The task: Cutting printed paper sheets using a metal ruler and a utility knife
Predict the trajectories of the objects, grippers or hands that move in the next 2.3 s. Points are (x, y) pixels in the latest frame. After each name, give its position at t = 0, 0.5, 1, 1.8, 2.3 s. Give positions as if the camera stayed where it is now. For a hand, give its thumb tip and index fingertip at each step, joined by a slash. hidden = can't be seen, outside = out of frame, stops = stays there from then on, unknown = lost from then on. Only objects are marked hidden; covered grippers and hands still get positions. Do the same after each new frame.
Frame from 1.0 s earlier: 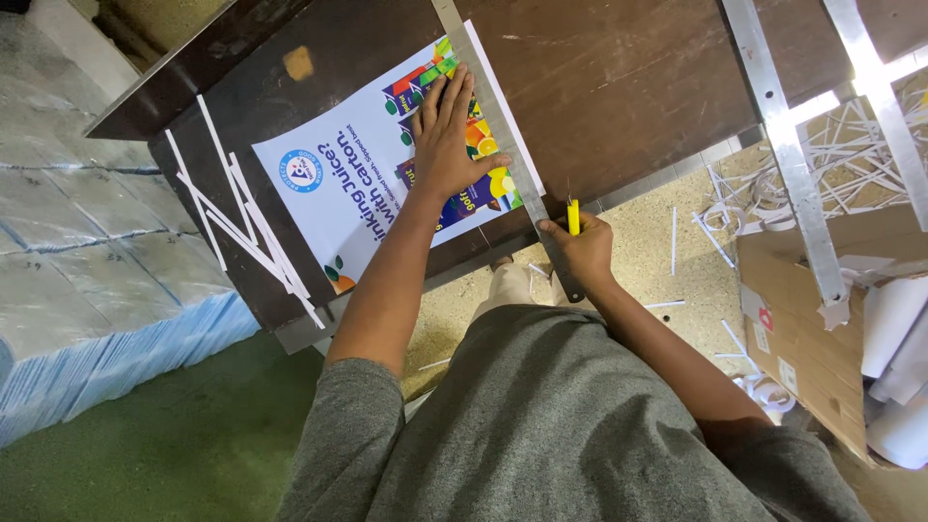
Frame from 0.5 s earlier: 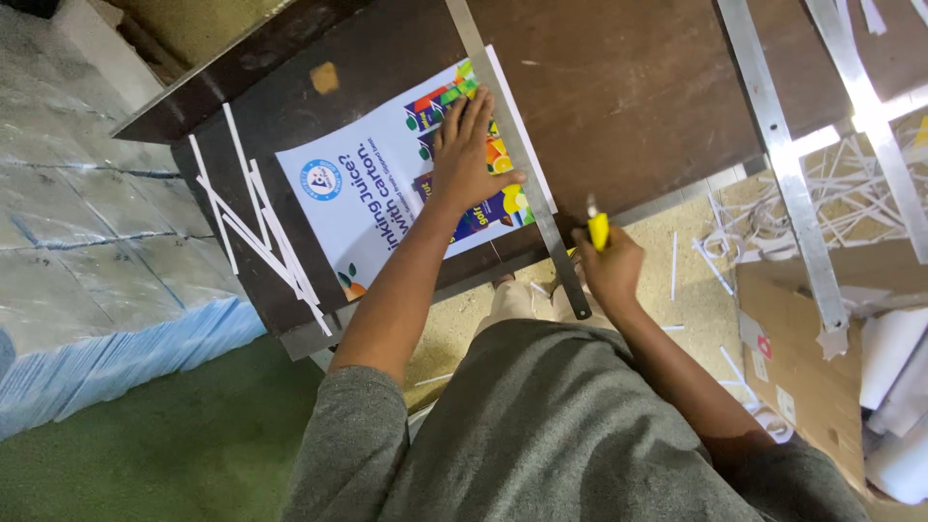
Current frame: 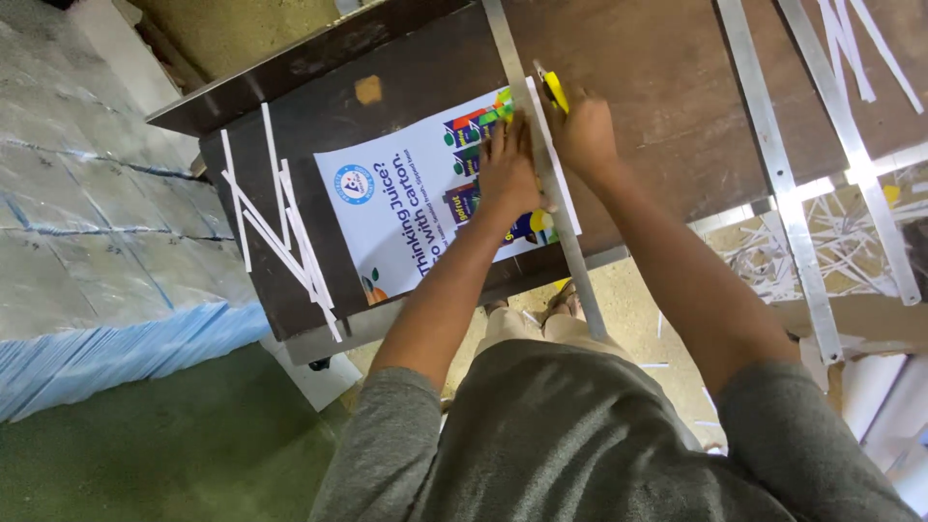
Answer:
yellow utility knife: (555, 91) (542, 94) (552, 132) (596, 273) (578, 274)
left hand: (551, 211)/(526, 118) (555, 208)/(527, 118) (556, 205)/(526, 120) (548, 205)/(520, 124) (376, 233)/(307, 203)
right hand: (555, 106)/(561, 96) (541, 104)/(531, 81) (557, 145)/(550, 122) (604, 286)/(597, 259) (560, 287)/(589, 273)

